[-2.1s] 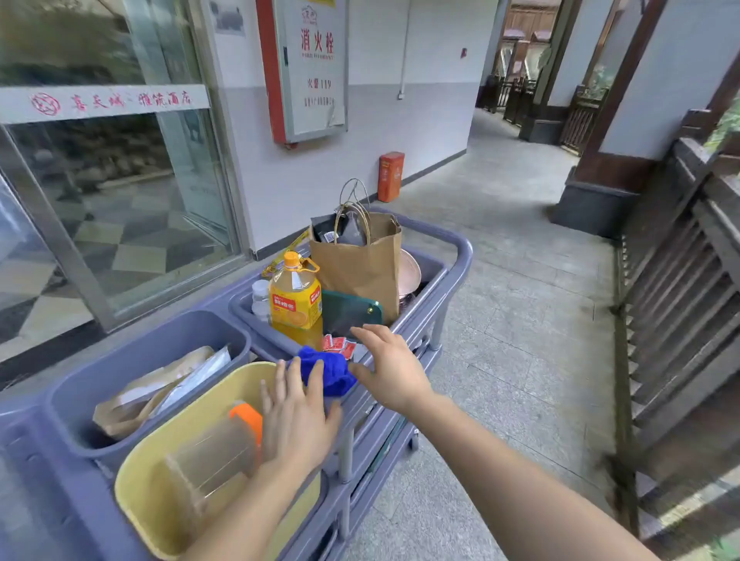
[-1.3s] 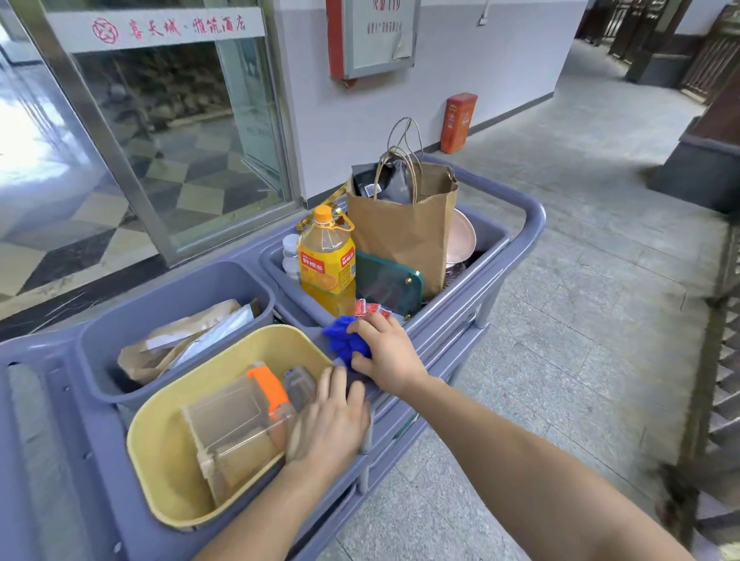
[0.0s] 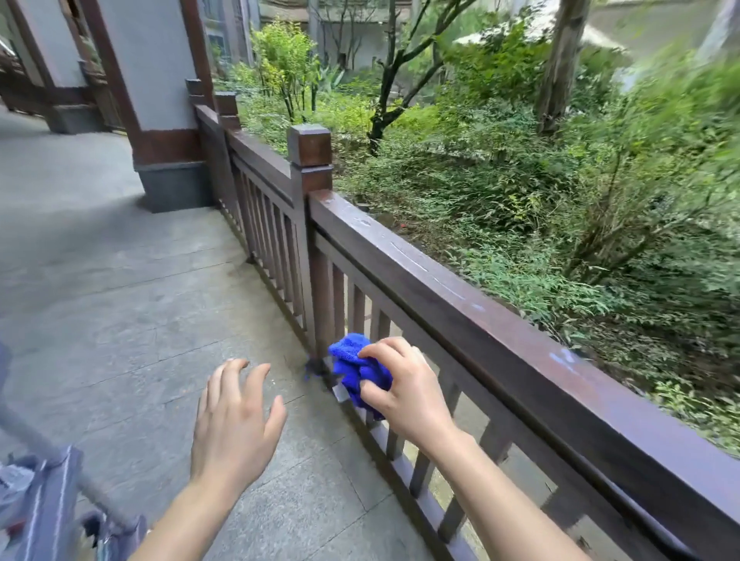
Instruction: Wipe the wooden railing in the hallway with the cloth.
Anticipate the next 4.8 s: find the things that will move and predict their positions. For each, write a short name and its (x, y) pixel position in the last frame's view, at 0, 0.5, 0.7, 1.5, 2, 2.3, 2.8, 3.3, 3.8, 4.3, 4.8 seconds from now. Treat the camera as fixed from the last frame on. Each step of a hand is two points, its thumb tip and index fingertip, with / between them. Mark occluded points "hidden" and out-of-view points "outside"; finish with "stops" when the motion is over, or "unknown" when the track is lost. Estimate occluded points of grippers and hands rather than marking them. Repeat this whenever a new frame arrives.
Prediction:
blue cloth: (361, 370) (558, 362) (662, 399) (651, 411) (572, 376) (568, 369) (578, 355) (540, 340) (514, 317) (478, 302) (462, 293)
left hand: (274, 399)/(261, 380) (475, 353)/(467, 334) (518, 338)/(514, 326) (521, 341)/(523, 335) (521, 341)/(523, 334) (521, 341)/(524, 335) (521, 341)/(525, 335) (521, 334)/(527, 330) (430, 276)/(429, 275) (431, 283)/(431, 282) (431, 282)/(432, 280)
right hand: (366, 382)/(361, 357) (558, 378)/(561, 350) (655, 410)/(668, 384) (643, 404)/(655, 393) (558, 381)/(572, 369) (556, 371)/(570, 360) (572, 351)/(581, 349) (529, 347)/(536, 337) (506, 320)/(514, 313) (470, 305)/(478, 297) (455, 297)/(462, 289)

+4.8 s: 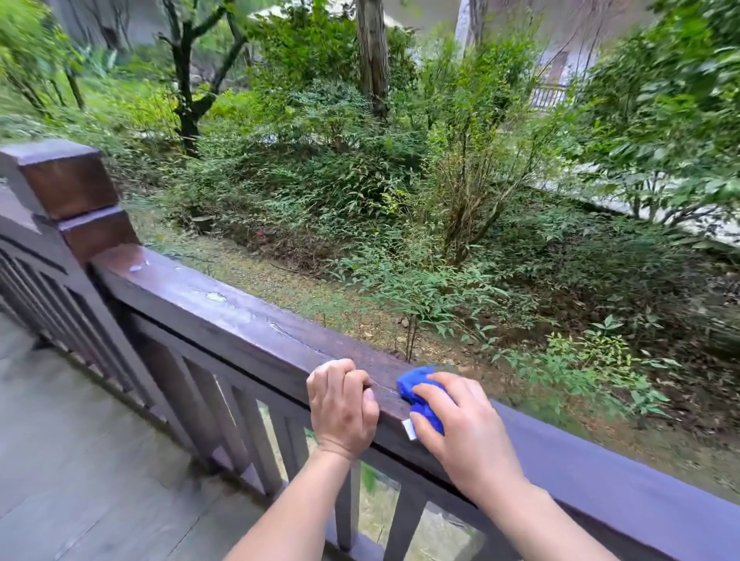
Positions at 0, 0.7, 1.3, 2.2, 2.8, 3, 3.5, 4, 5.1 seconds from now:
blue cloth: (422, 396) (368, 360) (343, 358) (307, 333) (315, 351) (283, 338) (256, 329) (239, 323) (223, 305)
left hand: (366, 387)/(364, 380) (263, 329)/(262, 332) (252, 330)/(255, 329) (254, 332)/(254, 331) (254, 332)/(253, 331) (252, 330)/(254, 332) (158, 276)/(162, 278) (168, 287)/(171, 286) (175, 289)/(175, 288)
right hand: (417, 412)/(420, 390) (365, 375)/(371, 358) (336, 377)/(342, 360) (301, 342)/(313, 339) (297, 358)/(315, 334) (266, 345)/(286, 315) (245, 322)/(261, 295) (230, 331)/(242, 308) (220, 302)/(232, 281)

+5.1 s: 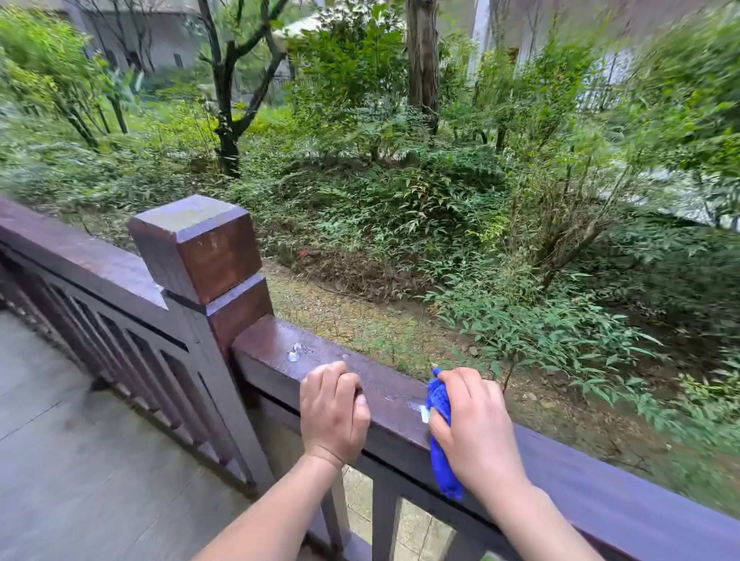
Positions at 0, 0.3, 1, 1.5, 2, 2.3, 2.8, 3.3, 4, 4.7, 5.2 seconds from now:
blue cloth: (441, 422) (431, 419) (401, 412) (411, 402) (399, 417) (345, 378) (325, 375) (288, 340) (271, 343) (273, 367) (194, 373)
left hand: (358, 393)/(354, 387) (360, 396)/(354, 390) (226, 224)/(216, 224) (217, 219)/(217, 214) (218, 220)/(217, 211) (216, 222)/(218, 208) (218, 227)/(223, 213) (217, 236)/(225, 218) (215, 240)/(223, 221) (216, 241)/(223, 222) (141, 266)/(153, 236)
right hand: (435, 418)/(441, 383) (425, 412)/(433, 377) (392, 418)/(400, 383) (405, 389)/(416, 363) (386, 429)/(391, 390) (334, 388)/(344, 366) (317, 390)/(325, 362) (285, 334)/(298, 324) (270, 326)/(284, 317) (277, 384)/(277, 359) (187, 368)/(188, 336)

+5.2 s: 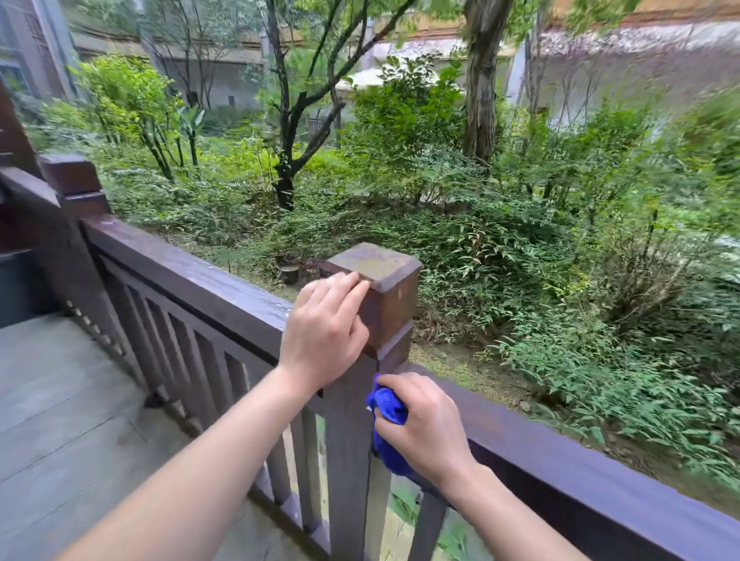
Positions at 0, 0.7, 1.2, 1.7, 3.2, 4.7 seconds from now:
blue cloth: (390, 421) (251, 351) (276, 316) (307, 335) (305, 319) (235, 297)
left hand: (347, 311)/(358, 283) (185, 328)/(195, 311) (208, 295)/(212, 292) (232, 285)/(244, 286) (232, 286)/(244, 287) (188, 260)/(196, 261)
right hand: (383, 415)/(379, 382) (246, 342)/(250, 320) (274, 312)/(278, 293) (307, 330)/(318, 317) (302, 313)/(312, 309) (227, 292)/(240, 287)

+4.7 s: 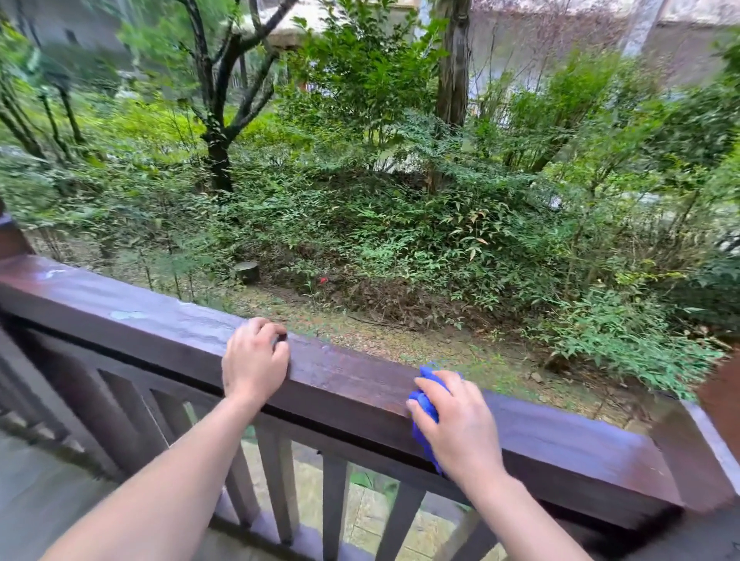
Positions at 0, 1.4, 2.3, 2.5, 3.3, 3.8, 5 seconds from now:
blue cloth: (428, 411) (341, 373) (300, 364) (357, 358) (206, 324) (186, 314) (190, 316)
left hand: (278, 341)/(282, 337) (268, 343)/(270, 345) (265, 347)/(269, 347) (264, 347)/(267, 347) (104, 313)/(120, 307) (94, 289)/(108, 289) (95, 292)/(111, 289)
right hand: (412, 404)/(419, 387) (328, 388)/(334, 362) (289, 380)/(297, 354) (350, 363)/(359, 347) (197, 334)/(207, 316) (175, 325)/(192, 305) (180, 328)/(195, 308)

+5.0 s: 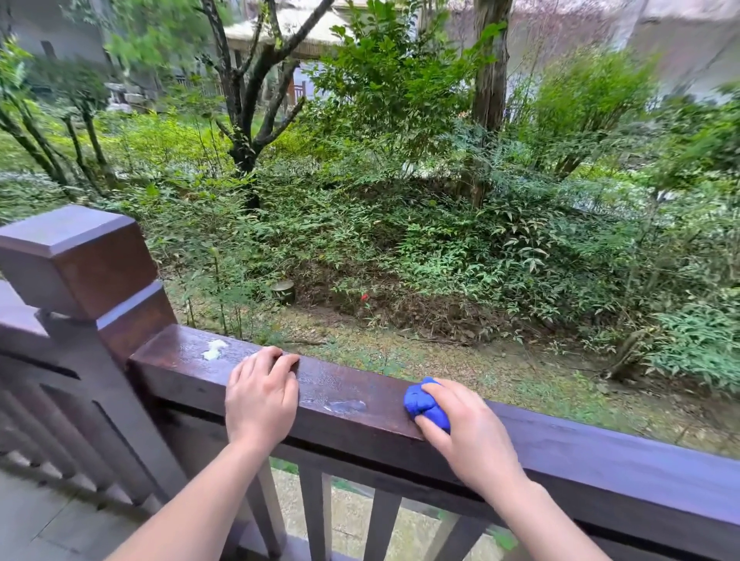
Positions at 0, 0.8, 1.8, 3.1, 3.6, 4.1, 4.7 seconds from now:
blue cloth: (427, 404) (389, 414) (322, 379) (247, 353) (216, 349) (191, 360) (181, 352)
left hand: (287, 375)/(291, 365) (287, 375)/(292, 365) (287, 374)/(292, 366) (98, 237)/(88, 220) stops
right hand: (423, 421)/(426, 392) (377, 429)/(387, 398) (316, 384)/(322, 364) (239, 358)/(242, 338) (208, 356)/(213, 334) (188, 374)/(191, 351) (181, 361)/(185, 343)

